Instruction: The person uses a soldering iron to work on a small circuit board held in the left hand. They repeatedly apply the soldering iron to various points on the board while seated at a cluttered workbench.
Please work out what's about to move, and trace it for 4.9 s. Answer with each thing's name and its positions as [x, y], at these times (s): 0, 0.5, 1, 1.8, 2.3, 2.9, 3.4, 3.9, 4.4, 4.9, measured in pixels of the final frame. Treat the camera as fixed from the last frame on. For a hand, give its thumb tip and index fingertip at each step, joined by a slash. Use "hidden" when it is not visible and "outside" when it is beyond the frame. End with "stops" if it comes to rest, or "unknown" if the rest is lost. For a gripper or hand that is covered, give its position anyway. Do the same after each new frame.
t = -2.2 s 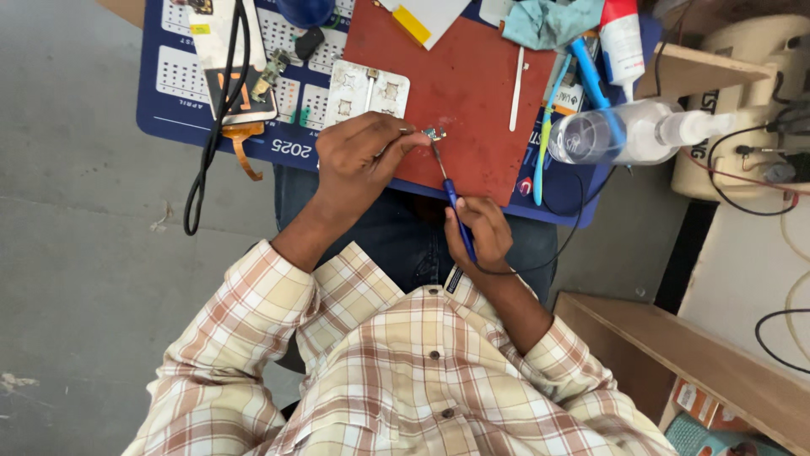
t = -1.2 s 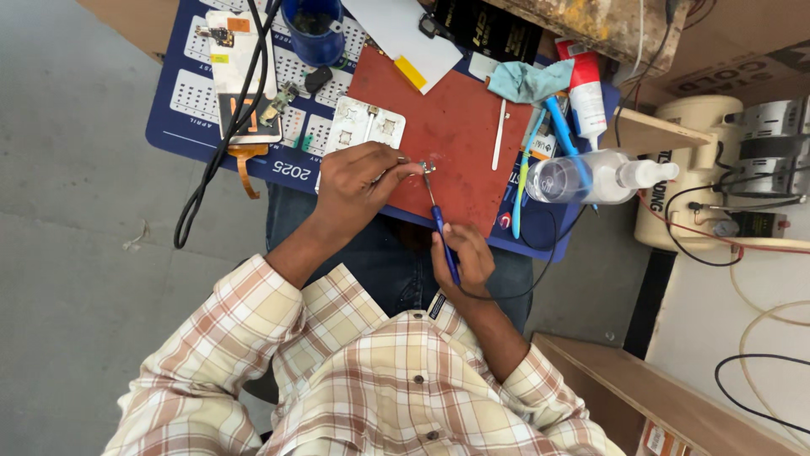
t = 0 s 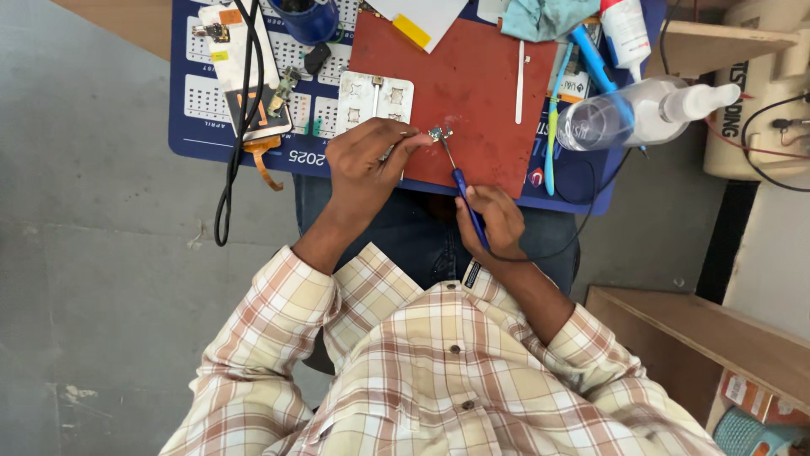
blue soldering iron: [462, 185] [462, 185] [462, 190] [471, 188] [476, 185] [483, 173] stops
right hand: [462, 200]/[471, 197] [464, 198]/[473, 198] [463, 197]/[473, 198] [471, 198]/[483, 201] [477, 195]/[489, 199] [493, 180]/[498, 193] [500, 169]/[501, 182] stops

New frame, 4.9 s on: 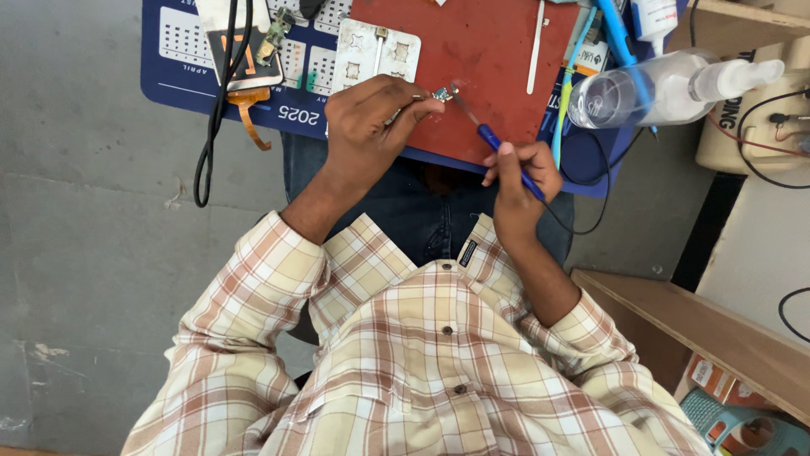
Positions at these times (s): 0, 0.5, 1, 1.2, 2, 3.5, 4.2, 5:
left hand: [439, 101]/[427, 98] [432, 94]/[417, 96] [430, 92]/[416, 94] [430, 93]/[414, 94] [433, 96]/[416, 96] [433, 97]/[415, 94] [431, 93]/[417, 97] [425, 90]/[416, 92]
right hand: [506, 146]/[507, 159] [492, 154]/[494, 164] [488, 151]/[492, 162] [488, 152]/[492, 163] [494, 145]/[494, 163] [499, 137]/[502, 154] [493, 139]/[499, 155] [492, 142]/[498, 158]

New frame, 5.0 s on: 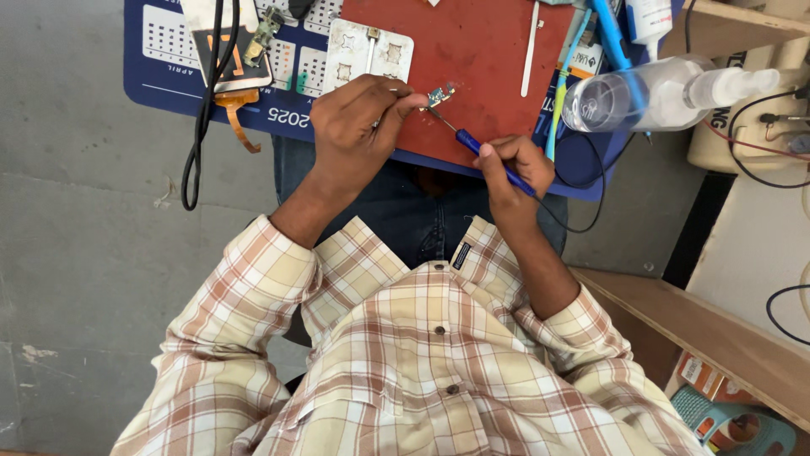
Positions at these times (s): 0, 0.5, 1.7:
blue soldering iron: [472, 143] [473, 143] [531, 164]
small blue-green circuit board: [437, 96] [436, 94] [421, 106]
right hand: [487, 144]/[492, 161] [489, 142]/[494, 158] [552, 182]/[555, 160]

